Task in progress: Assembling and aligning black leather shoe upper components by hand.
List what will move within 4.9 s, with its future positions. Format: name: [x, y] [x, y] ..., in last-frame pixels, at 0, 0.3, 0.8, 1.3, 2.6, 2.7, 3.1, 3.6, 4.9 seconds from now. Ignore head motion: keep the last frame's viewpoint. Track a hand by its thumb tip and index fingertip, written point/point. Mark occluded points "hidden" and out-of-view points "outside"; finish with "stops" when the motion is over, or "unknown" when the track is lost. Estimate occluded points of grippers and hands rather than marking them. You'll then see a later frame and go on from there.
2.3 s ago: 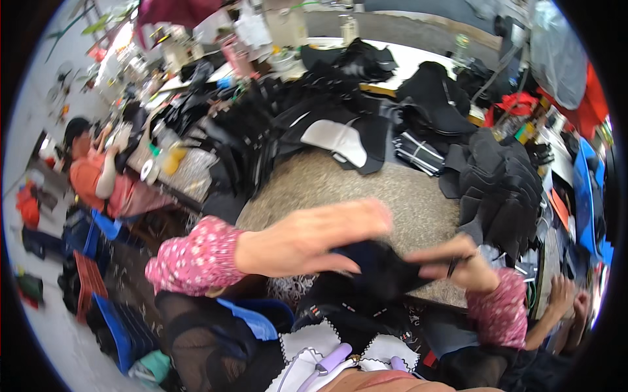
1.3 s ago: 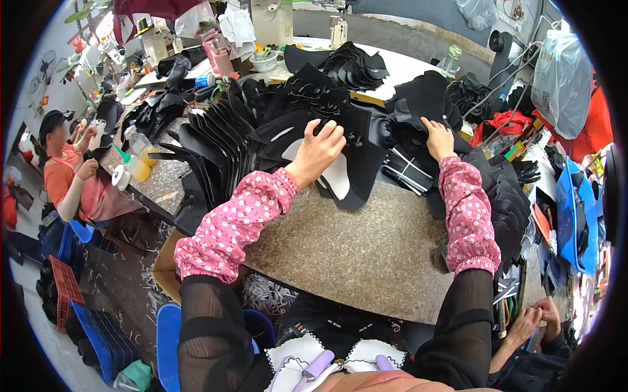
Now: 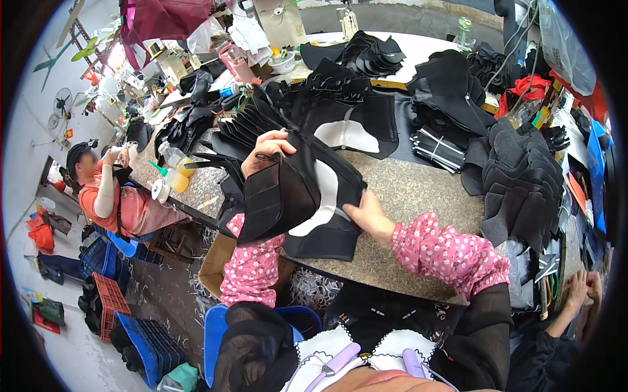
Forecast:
black leather boot upper with zipper: [279, 201] [217, 195] [282, 209] [386, 253] [403, 246] stops
black boot upper with white patch: [329, 201] [355, 184] [333, 151] stops
narrow black strip: hidden hidden hidden hidden hidden hidden hidden [405, 141] [453, 223]
left hand: [287, 160]/[281, 154] [164, 199]/[171, 190] [256, 192]/[270, 185] [315, 182]/[364, 206] [423, 153]/[426, 140] [418, 151]/[419, 141] [418, 148]/[418, 147] [383, 137]/[377, 138] [445, 229]/[451, 219]
right hand: [341, 207]/[350, 184] [378, 164]/[372, 149] [337, 178]/[320, 177] [418, 267]/[408, 228] [437, 161]/[437, 149] [431, 160]/[429, 146] [429, 157]/[429, 143] [427, 159]/[427, 145] [450, 230]/[445, 222]

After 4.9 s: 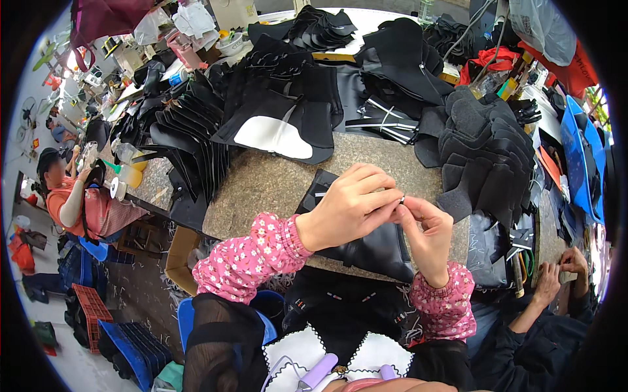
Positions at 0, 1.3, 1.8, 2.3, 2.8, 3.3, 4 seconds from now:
black leather boot upper with zipper: [365, 243] [365, 243] [365, 243] [353, 256] [362, 261] [361, 260] [353, 262]
narrow black strip: [401, 200] [443, 256] [456, 254] [412, 257] [423, 243] [387, 218] [379, 220]
left hand: [392, 207]/[398, 195] [372, 232]/[378, 216] [372, 186]/[357, 190] [330, 179]/[336, 176] [386, 238]/[375, 220] [383, 248]/[392, 231] [375, 251]/[386, 235]
right hand: [399, 208]/[394, 199] [456, 245]/[444, 246] [468, 247]/[457, 230] [379, 251]/[385, 249] [394, 240]/[393, 238] [404, 221]/[376, 221] [381, 233]/[371, 228]

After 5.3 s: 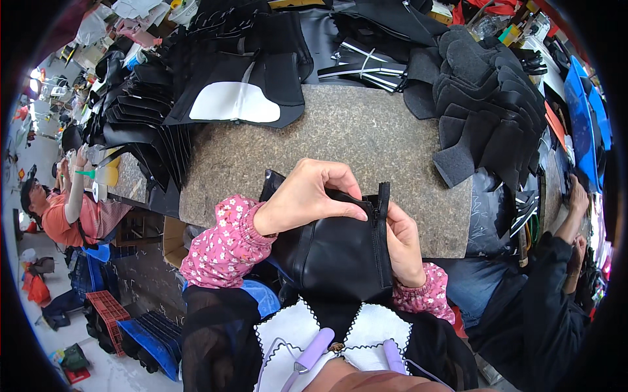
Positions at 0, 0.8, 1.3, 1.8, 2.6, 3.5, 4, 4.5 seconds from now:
black leather boot upper with zipper: [332, 248] [334, 248] [333, 253] [332, 253] [338, 249] [326, 187] stops
narrow black strip: [369, 199] hidden hidden hidden hidden [348, 252] stops
left hand: [361, 217]/[354, 201] [359, 216]/[368, 193] [367, 222]/[375, 202] [364, 222]/[367, 207] [370, 207]/[370, 196] [315, 256]/[329, 252] [318, 262]/[323, 260] [323, 262]/[340, 253]
right hand: [377, 217]/[362, 202] [378, 224]/[365, 205] [377, 227]/[365, 213] [375, 226]/[363, 213] [380, 216]/[363, 201] [355, 251]/[361, 241] [357, 240]/[362, 235] [356, 241]/[360, 235]

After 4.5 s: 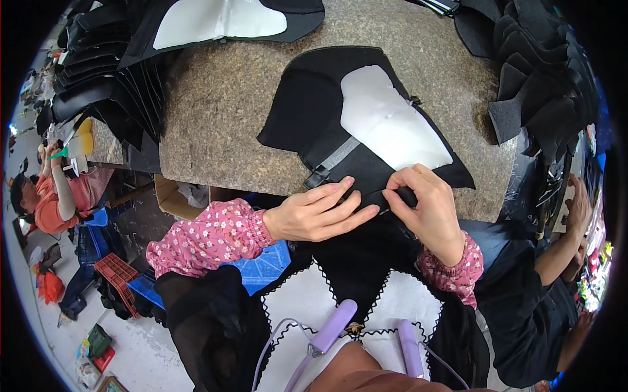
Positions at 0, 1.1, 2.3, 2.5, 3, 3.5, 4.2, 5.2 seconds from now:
black leather boot upper with zipper: [361, 127] [359, 136] [357, 138] [355, 139] [358, 128] [396, 159] [417, 199] [404, 189]
narrow black strip: [381, 201] [398, 196] [419, 187] [419, 189] [368, 202] hidden hidden hidden
left hand: [346, 216]/[368, 206] [357, 241]/[379, 213] [398, 250]/[413, 184] [395, 243]/[411, 184] [326, 198]/[358, 178] [405, 163]/[418, 143] [420, 196]/[427, 178] [423, 204]/[420, 186]
right hand: [388, 193]/[395, 187] [413, 190]/[426, 185] [430, 185]/[442, 191] [431, 188]/[447, 195] [388, 215]/[382, 190] [429, 178]/[432, 161] [461, 201]/[464, 157] [439, 171]/[429, 170]

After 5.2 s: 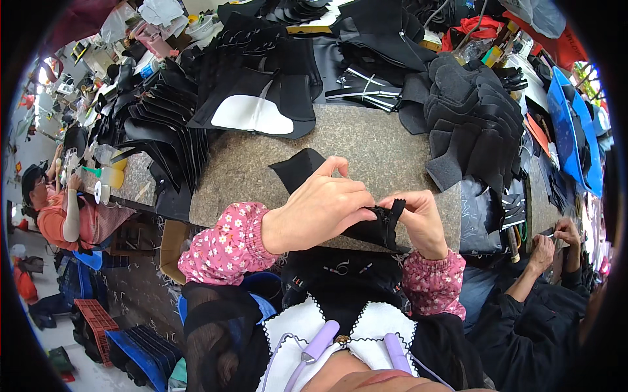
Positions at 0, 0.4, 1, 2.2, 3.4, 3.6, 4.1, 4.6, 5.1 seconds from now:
black leather boot upper with zipper: [361, 218] [361, 226] [366, 230] [367, 225] [357, 210] [378, 197] [348, 217] [341, 255] [325, 250]
left hand: [371, 219]/[368, 209] [372, 225]/[366, 216] [376, 221]/[376, 212] [385, 218]/[388, 209] [348, 236]/[363, 172] [310, 221]/[334, 207] [304, 252]/[325, 236] [309, 275]/[325, 226] [276, 243]/[318, 206]
right hand: [385, 207]/[379, 209] [391, 217]/[381, 213] [398, 207]/[390, 204] [392, 218]/[394, 208] [386, 227]/[387, 213] [406, 232]/[407, 221] [383, 251]/[363, 235] [382, 272]/[364, 253] [490, 135]/[499, 115]

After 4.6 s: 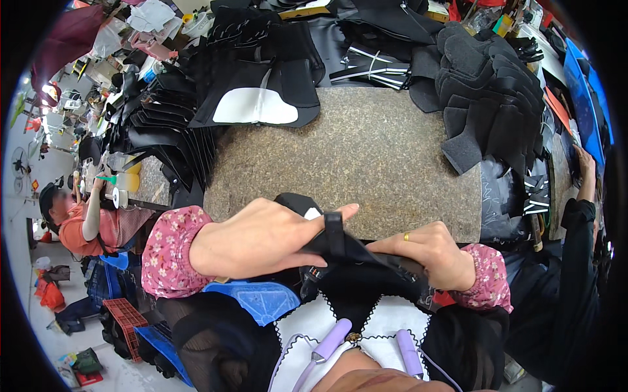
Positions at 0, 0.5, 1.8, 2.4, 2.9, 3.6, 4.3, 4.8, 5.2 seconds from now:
black leather boot upper with zipper: [348, 250] [329, 246] [271, 275] [269, 286] [306, 226] [344, 251] [348, 222] [347, 226] [354, 229]
dark gray fabric lining piece: [479, 137] [479, 137] [354, 221] [352, 218] [355, 202] [360, 177] [360, 177] [360, 177] [375, 180]
left hand: [314, 271]/[331, 220] [280, 240]/[319, 200] [227, 270]/[264, 236] [226, 274]/[265, 242] [277, 200]/[275, 185] [320, 222]/[331, 212] [333, 197]/[339, 189] [349, 159]/[356, 153] [358, 188]/[369, 181]
right hand: [393, 266]/[372, 246] [508, 111]/[516, 88] [350, 232]/[332, 197] [337, 225]/[316, 193] [367, 244]/[324, 206] [379, 232]/[366, 216] [390, 206]/[386, 208] [376, 219]/[359, 200] [380, 221]/[365, 202]

